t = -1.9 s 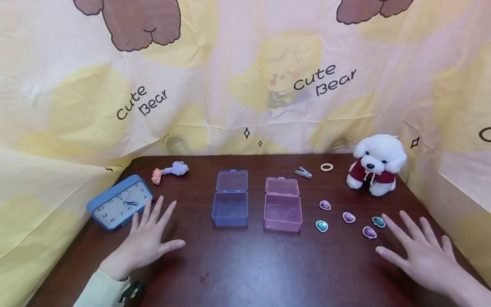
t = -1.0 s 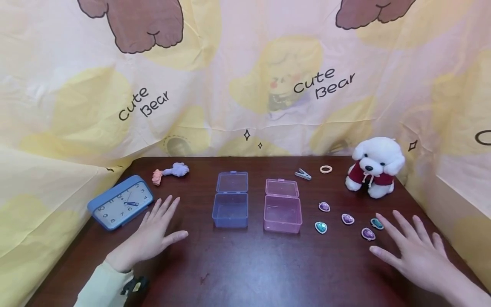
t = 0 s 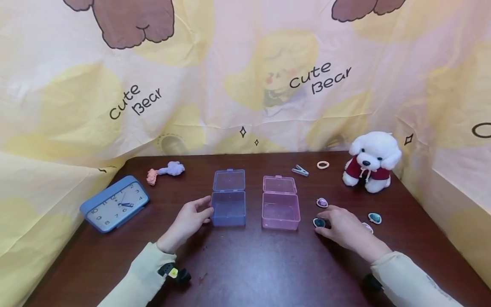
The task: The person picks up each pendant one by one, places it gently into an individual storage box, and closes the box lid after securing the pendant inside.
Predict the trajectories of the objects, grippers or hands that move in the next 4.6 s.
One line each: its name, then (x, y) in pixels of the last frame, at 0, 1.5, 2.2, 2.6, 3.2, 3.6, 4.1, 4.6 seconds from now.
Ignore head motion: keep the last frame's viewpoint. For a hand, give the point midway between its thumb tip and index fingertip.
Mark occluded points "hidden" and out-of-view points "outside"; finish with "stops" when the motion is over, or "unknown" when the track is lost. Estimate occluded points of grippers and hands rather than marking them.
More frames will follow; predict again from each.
teal heart pendant: (319, 223) (279, 192) (220, 208) (219, 210) (219, 212) stops
right hand: (321, 226) (282, 194) (226, 208) (224, 209) (224, 210) (247, 193) (354, 195) (380, 221)

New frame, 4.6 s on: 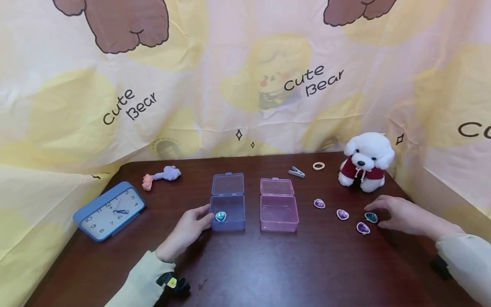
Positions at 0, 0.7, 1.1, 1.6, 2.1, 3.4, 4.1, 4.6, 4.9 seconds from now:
teal heart pendant: (371, 217) (371, 216) (371, 215) (371, 205) (296, 190) hidden (234, 217) stops
left hand: (216, 210) (217, 210) (216, 209) (217, 209) (216, 208) (216, 209) (216, 208) (219, 197) (260, 211)
right hand: (375, 220) (373, 220) (374, 219) (370, 207) (297, 192) (232, 211) (256, 188) (329, 174) (339, 187)

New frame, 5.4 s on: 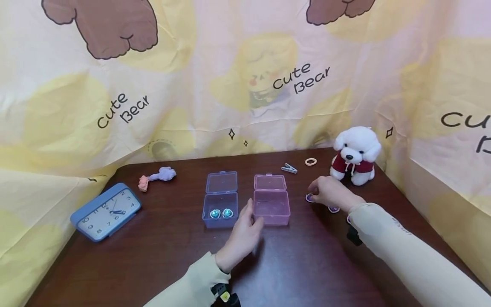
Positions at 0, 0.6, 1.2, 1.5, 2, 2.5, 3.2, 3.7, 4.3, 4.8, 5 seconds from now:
purple heart pendant: (311, 198) (309, 197) (308, 195) (306, 188) (285, 183) (262, 195) (261, 209) stops
right hand: (314, 195) (313, 199) (312, 197) (310, 189) (286, 185) (266, 200) (267, 204) (302, 177) (334, 204) (335, 209) (334, 209)

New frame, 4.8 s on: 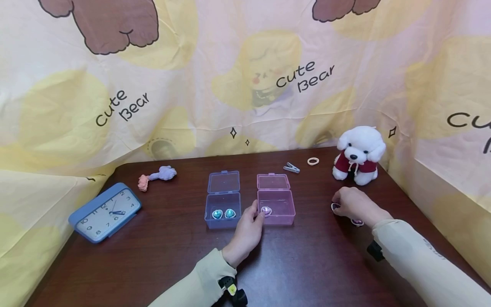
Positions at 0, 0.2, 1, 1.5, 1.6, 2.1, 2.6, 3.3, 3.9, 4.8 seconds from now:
purple heart pendant: (336, 207) (336, 207) (330, 199) (299, 190) (291, 191) (277, 203) (276, 209) (281, 214) stops
right hand: (339, 209) (338, 209) (331, 201) (301, 192) (293, 194) (282, 206) (276, 212) (280, 204) (310, 181) (357, 216)

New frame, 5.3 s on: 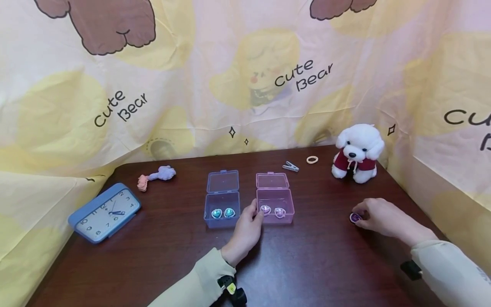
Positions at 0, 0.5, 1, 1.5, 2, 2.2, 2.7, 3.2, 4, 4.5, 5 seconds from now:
purple heart pendant: (355, 217) (355, 217) (356, 217) (344, 206) (293, 193) (280, 195) (273, 203) stops
right hand: (359, 220) (358, 220) (358, 221) (345, 210) (297, 196) (286, 199) (280, 204) (276, 202) (288, 172) (299, 173) (287, 173)

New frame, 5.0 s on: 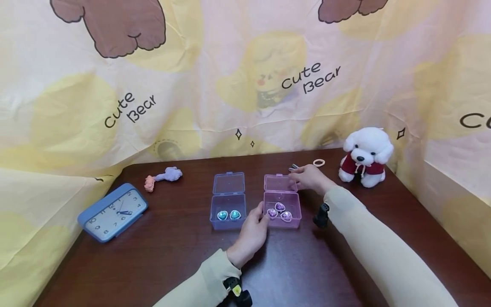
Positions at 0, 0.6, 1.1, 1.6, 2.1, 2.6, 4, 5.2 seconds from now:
left hand: (269, 207) (270, 207) (270, 207) (270, 205) (282, 216) (280, 216) (217, 205) (219, 206)
right hand: (294, 176) (294, 165) (296, 190) (300, 214) (303, 220) (303, 221) (251, 172) (236, 169)

